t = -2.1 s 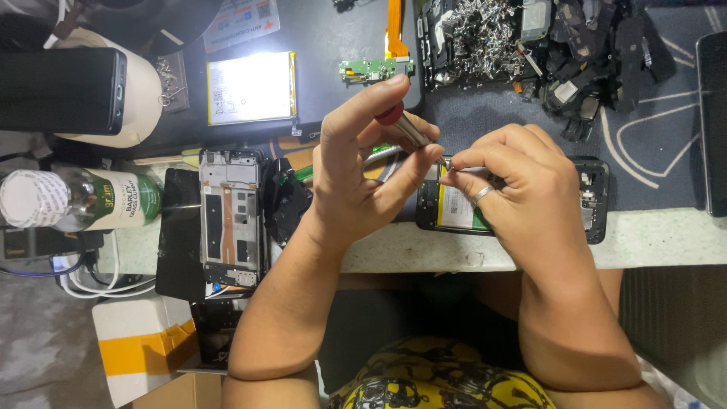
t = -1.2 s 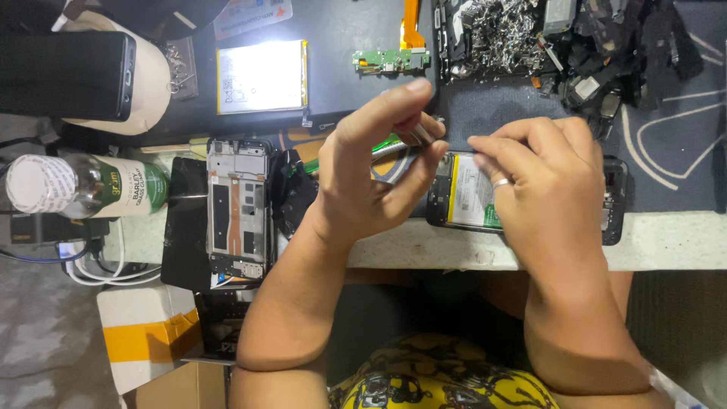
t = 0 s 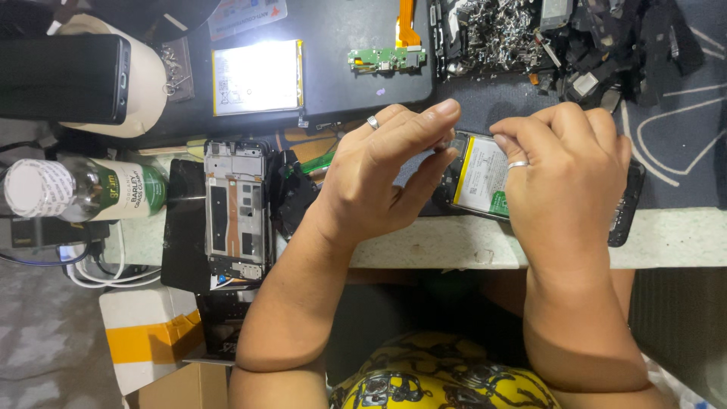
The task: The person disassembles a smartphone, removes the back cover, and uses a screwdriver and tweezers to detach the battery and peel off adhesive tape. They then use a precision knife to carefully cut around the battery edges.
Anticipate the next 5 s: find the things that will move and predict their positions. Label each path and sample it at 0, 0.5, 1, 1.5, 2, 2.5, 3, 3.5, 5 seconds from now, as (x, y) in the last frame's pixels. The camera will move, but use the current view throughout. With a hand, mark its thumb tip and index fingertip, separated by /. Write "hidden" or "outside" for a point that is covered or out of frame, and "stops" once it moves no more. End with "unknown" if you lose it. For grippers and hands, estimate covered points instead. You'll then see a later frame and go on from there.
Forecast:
left hand: (452, 147)/(449, 96) (463, 157)/(481, 119) (462, 165)/(474, 119) (462, 161)/(468, 125) (459, 153)/(461, 122) (460, 152)/(468, 123) (461, 151)/(464, 119) (458, 151)/(457, 120) (461, 151)/(466, 104)
right hand: (501, 142)/(500, 139) (478, 153)/(481, 151) (475, 160)/(475, 145) (473, 162)/(473, 150) stops

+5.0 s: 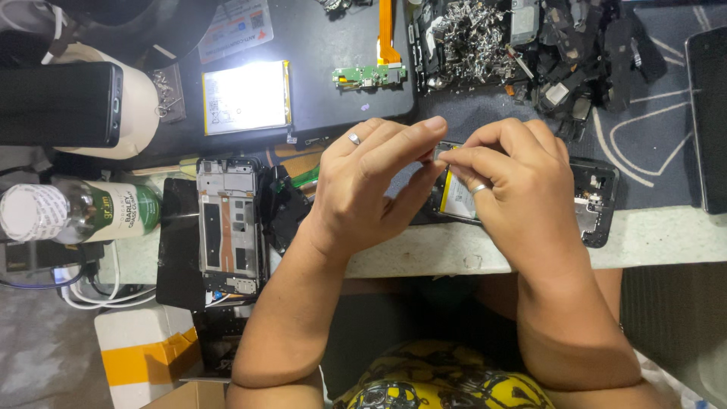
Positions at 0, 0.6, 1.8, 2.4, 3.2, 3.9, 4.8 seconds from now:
silver precision screwdriver with red cap: (427, 156) (411, 147) (416, 150) (419, 151) (415, 150) stops
left hand: (436, 160)/(431, 117) (428, 151)/(399, 106) (432, 153)/(411, 109) (432, 153)/(415, 110) (439, 160)/(440, 122) (435, 153)/(407, 107) (436, 158)/(408, 106)

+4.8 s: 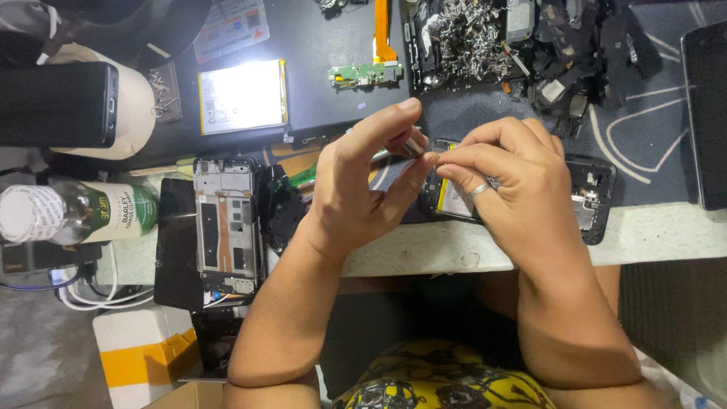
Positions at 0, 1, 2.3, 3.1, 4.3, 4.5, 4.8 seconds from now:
silver precision screwdriver with red cap: (411, 145) (434, 153) hidden hidden hidden hidden hidden
left hand: (434, 156)/(405, 104) (442, 160)/(435, 113) (461, 167)/(473, 132) (458, 163)/(479, 139) (448, 162)/(469, 137) (448, 161)/(464, 139) (447, 159)/(459, 119)
right hand: (441, 174)/(444, 157) (477, 168)/(451, 146) (479, 163)/(465, 155) (479, 162)/(462, 152) (475, 161)/(461, 152) (477, 162)/(462, 153) (477, 167)/(456, 151)

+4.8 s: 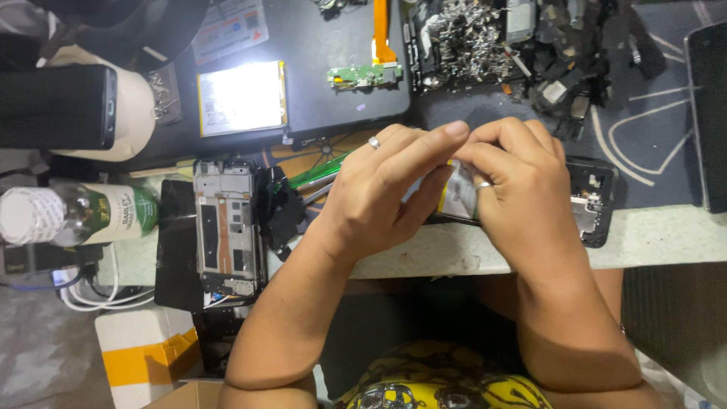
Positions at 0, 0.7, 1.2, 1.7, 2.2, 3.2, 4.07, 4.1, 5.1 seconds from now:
left hand: (445, 162)/(455, 123) (436, 157)/(408, 114) (435, 162)/(417, 115) (433, 177)/(439, 130) (434, 177)/(454, 136) (448, 182)/(468, 151) (462, 194)/(467, 156) (461, 194)/(470, 157) (443, 183)/(455, 153)
right hand: (476, 169)/(455, 153) (447, 174)/(449, 160) (447, 167)/(447, 156) (459, 163)/(457, 152) (458, 166)/(461, 158) (473, 169)/(458, 156) (473, 169)/(457, 156) (473, 169)/(458, 156) (474, 163)/(462, 155)

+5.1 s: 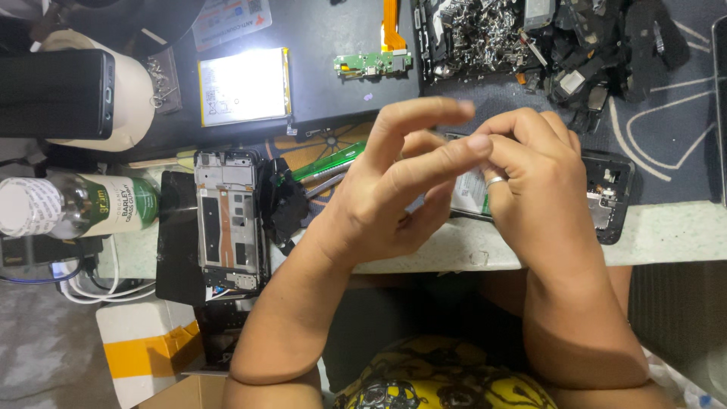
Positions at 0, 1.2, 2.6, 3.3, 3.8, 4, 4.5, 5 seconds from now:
left hand: (455, 177)/(471, 147) (433, 149)/(386, 101) (435, 165)/(441, 125) (439, 172)/(455, 130) (443, 177)/(448, 133) (440, 175)/(444, 129) stops
right hand: (485, 157)/(474, 149) (451, 181)/(451, 158) (459, 169)/(453, 149) stops

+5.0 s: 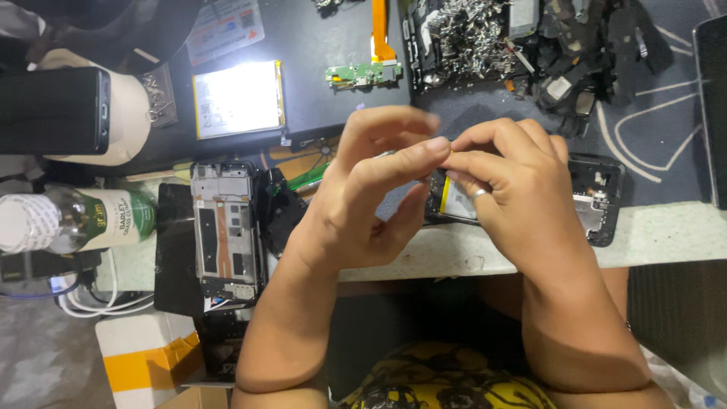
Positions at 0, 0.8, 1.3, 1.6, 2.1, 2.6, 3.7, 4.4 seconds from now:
silver precision screwdriver with red cap: hidden (421, 164) (406, 156) (402, 159) (405, 161) hidden hidden hidden
left hand: (429, 179)/(436, 141) (429, 173)/(423, 126) (425, 166)/(379, 121) (424, 163)/(394, 115) (426, 164)/(396, 120) (430, 177)/(433, 134) (441, 184)/(449, 149) (445, 181)/(450, 146)
right hand: (451, 175)/(446, 161) (452, 175)/(440, 160) (439, 187)/(439, 168) (439, 179)/(446, 168) (450, 170)/(442, 157) (445, 176)/(447, 163) (487, 146)/(462, 151) (498, 150)/(469, 149)

